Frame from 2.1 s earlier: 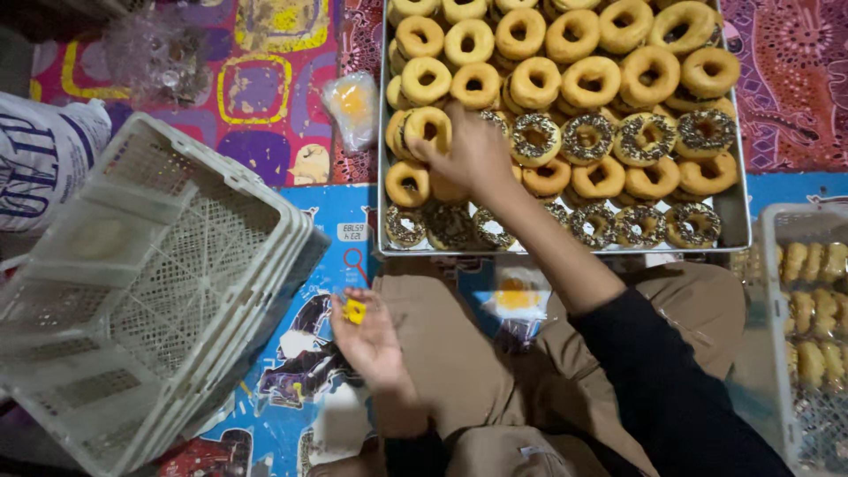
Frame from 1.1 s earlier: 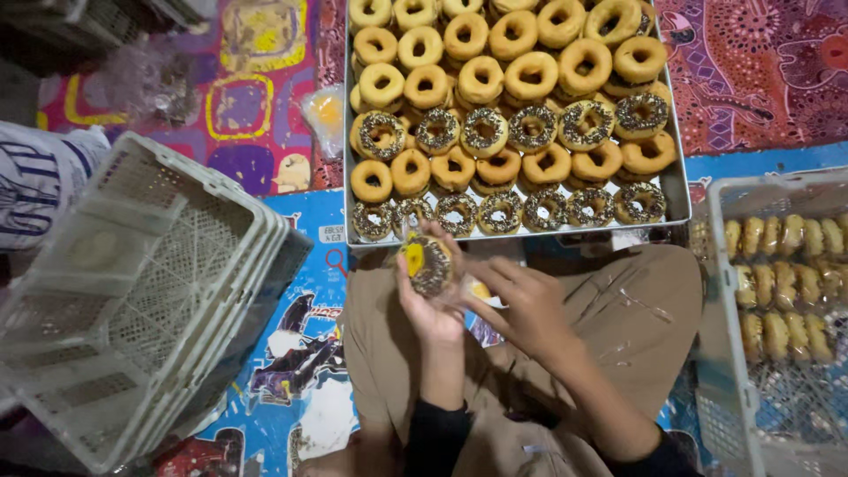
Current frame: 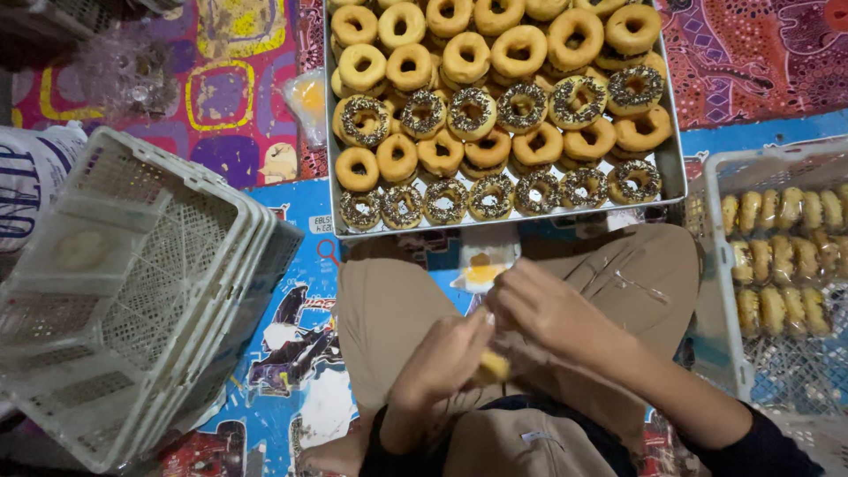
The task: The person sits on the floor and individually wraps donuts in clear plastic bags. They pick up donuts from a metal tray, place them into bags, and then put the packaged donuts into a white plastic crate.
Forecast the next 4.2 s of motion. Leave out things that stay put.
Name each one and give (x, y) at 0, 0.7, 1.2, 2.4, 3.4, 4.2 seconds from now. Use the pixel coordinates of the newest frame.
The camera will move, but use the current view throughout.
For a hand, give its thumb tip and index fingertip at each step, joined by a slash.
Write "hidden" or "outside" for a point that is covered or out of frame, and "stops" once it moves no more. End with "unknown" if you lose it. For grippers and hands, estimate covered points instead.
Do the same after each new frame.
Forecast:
chocolate sprinkle donut: (490, 363) (457, 316) (453, 327) (430, 311) hidden hidden
clear plastic bag with yellow logo: (490, 358) (457, 319) (453, 331) (431, 316) hidden hidden
left hand: (488, 325)/(486, 324) (412, 296)/(435, 288) (420, 289)/(423, 296) (405, 281)/(398, 284) (463, 245)/(452, 240) (424, 227)/(434, 222)
right hand: (524, 321)/(511, 296) (447, 338)/(460, 261) (482, 283)/(479, 255) (442, 270)/(440, 269) (482, 220)/(480, 204) (564, 197)/(594, 173)

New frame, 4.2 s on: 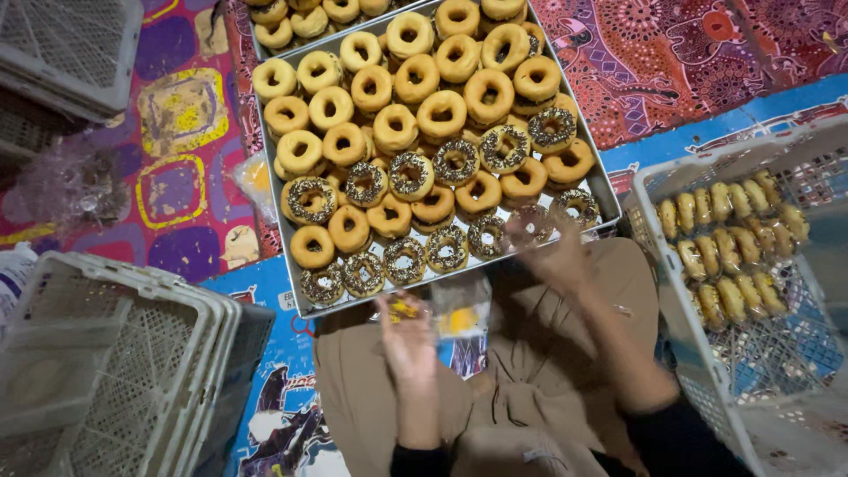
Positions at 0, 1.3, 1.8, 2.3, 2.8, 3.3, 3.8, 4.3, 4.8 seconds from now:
chocolate sprinkle donut: (551, 129) (400, 324) (478, 407) (432, 384) (389, 363) (440, 399) (416, 414) (372, 400) (388, 385)
clear plastic bag with yellow logo: (401, 309) (390, 330) (468, 414) (454, 403) (386, 371) (433, 411) (410, 424) (368, 402) (383, 383)
left hand: (380, 303)/(389, 296) (390, 349)/(402, 291) (452, 379)/(455, 341) (460, 410)/(464, 401) (349, 394)/(357, 364) (385, 381)/(407, 384) (366, 371)/(376, 372) (331, 388)/(339, 388) (344, 370)/(347, 367)
right hand: (505, 252)/(528, 222) (434, 365)/(442, 337) (460, 393)/(452, 382) (471, 420)/(444, 392) (499, 353)/(484, 311) (434, 438)/(425, 401) (450, 340)/(442, 337) (437, 347)/(445, 347) (400, 348)/(401, 351)

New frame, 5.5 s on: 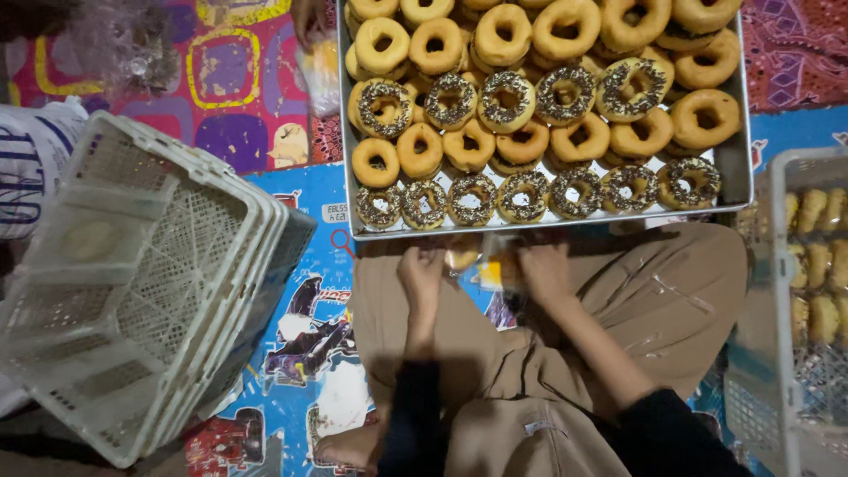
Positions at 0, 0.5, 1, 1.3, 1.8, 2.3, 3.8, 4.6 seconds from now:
chocolate sprinkle donut: (631, 89) (631, 89) (631, 89) (625, 78) (510, 269) (466, 276) (502, 347) (482, 349)
clear plastic bag with yellow logo: hidden hidden (495, 264) (403, 247) (433, 229) (444, 249) (496, 335) (482, 347)
left hand: (437, 256)/(428, 257) (490, 244)/(481, 243) (460, 258)/(472, 250) (372, 239)/(388, 232) (402, 226)/(422, 204) (442, 261)/(453, 203) (484, 329)/(490, 331) (441, 294)/(449, 306)
right hand: (530, 264)/(530, 257) (508, 270)/(508, 263) (508, 334)/(501, 283) (601, 120)/(662, 54) (518, 290)/(537, 244) (489, 296)/(490, 249) (585, 291)/(579, 260) (482, 299)/(466, 290)

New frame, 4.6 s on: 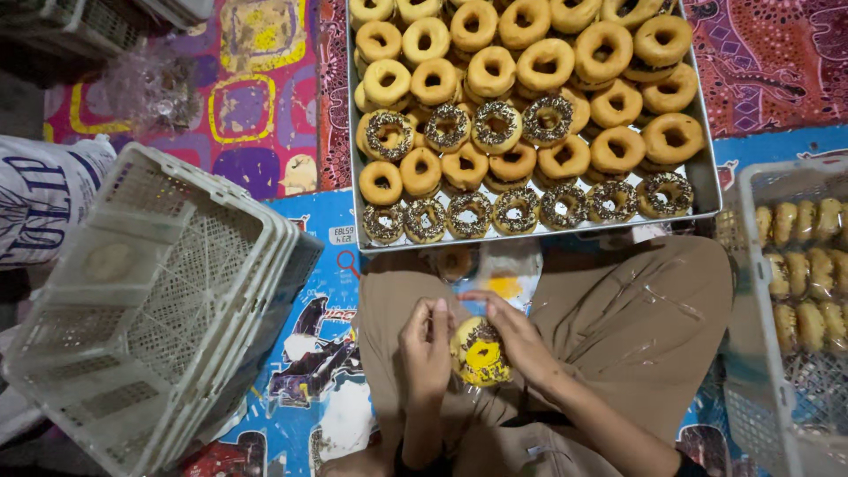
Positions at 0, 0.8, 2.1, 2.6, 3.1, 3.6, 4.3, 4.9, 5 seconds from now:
chocolate sprinkle donut: (481, 351) (455, 278) hidden hidden hidden hidden hidden hidden hidden
clear plastic bag with yellow logo: (482, 354) (455, 278) hidden hidden hidden hidden hidden hidden hidden
clear plastic bag with yellow logo: hidden hidden hidden hidden hidden (495, 273) (544, 261) (390, 262) (385, 259)
left hand: (442, 302)/(450, 315) (438, 276)/(431, 276) (563, 321)/(554, 278) (510, 305)/(510, 286) (502, 278)/(486, 271) (507, 283)/(489, 273) (564, 298)/(569, 288) (356, 264)/(374, 254) (357, 262)/(377, 248)
right hand: (482, 308)/(466, 300) (479, 275)/(476, 283) outside outside (597, 290)/(590, 270) (504, 253)/(505, 231) (542, 302)/(540, 274) (533, 142)/(576, 103) (534, 148)/(566, 111)

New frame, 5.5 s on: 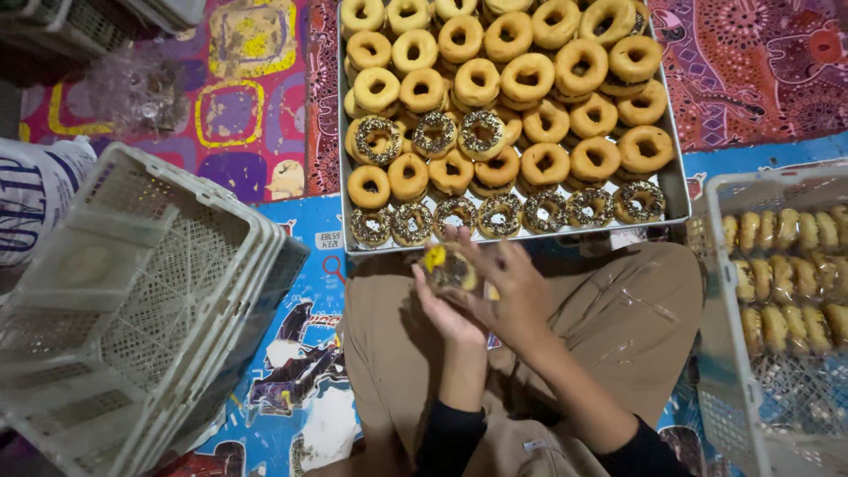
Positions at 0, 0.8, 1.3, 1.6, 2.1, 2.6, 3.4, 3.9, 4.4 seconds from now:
chocolate sprinkle donut: (453, 270) (505, 383) (487, 375) (447, 310) (466, 352) (425, 326) (448, 265) stops
clear plastic bag with yellow logo: (440, 261) (507, 372) (491, 363) (449, 311) (467, 355) (425, 327) (448, 265) stops
clear plastic bag with yellow logo: hidden hidden hidden hidden hidden hidden (499, 277) (393, 261) (393, 241)
left hand: (411, 265)/(431, 235) (505, 343)/(516, 336) (479, 338)/(492, 335) (416, 319)/(411, 290) (437, 309)/(453, 314) (402, 343)/(397, 339) (518, 287)/(521, 286) (364, 251)/(376, 246) (359, 238)/(379, 225)
right hand: (458, 296)/(464, 250) (500, 334)/(498, 313) (534, 312)/(526, 291) (538, 315)/(530, 256) (469, 320)/(460, 299) (451, 330)/(450, 338) (520, 309)/(512, 293) (463, 226)/(484, 192) (506, 168)/(513, 155)

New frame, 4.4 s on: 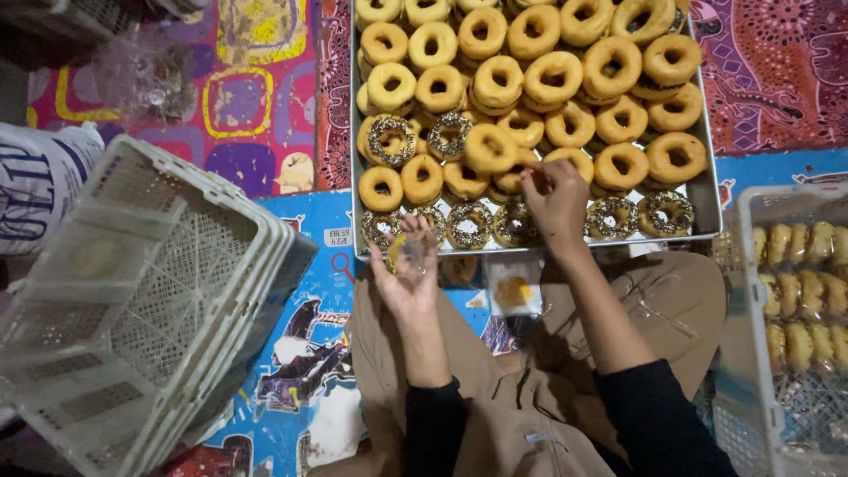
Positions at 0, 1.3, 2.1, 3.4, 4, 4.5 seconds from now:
chocolate sprinkle donut: (489, 150) (473, 302) (539, 386) (506, 321) (466, 335) (455, 293)
clear plastic bag with yellow logo: (404, 252) (460, 292) (535, 378) (504, 321) (466, 333) (455, 293)
left hand: (369, 248)/(389, 235) (431, 291)/(446, 251) (492, 332)/(481, 304) (486, 367)/(459, 321) (436, 319)/(436, 320) (436, 297)/(429, 302)
right hand: (525, 176)/(532, 162) (482, 328)/(492, 277) (533, 363)/(518, 341) (501, 350)/(519, 294) (491, 310)/(486, 318) (510, 287)/(508, 283)

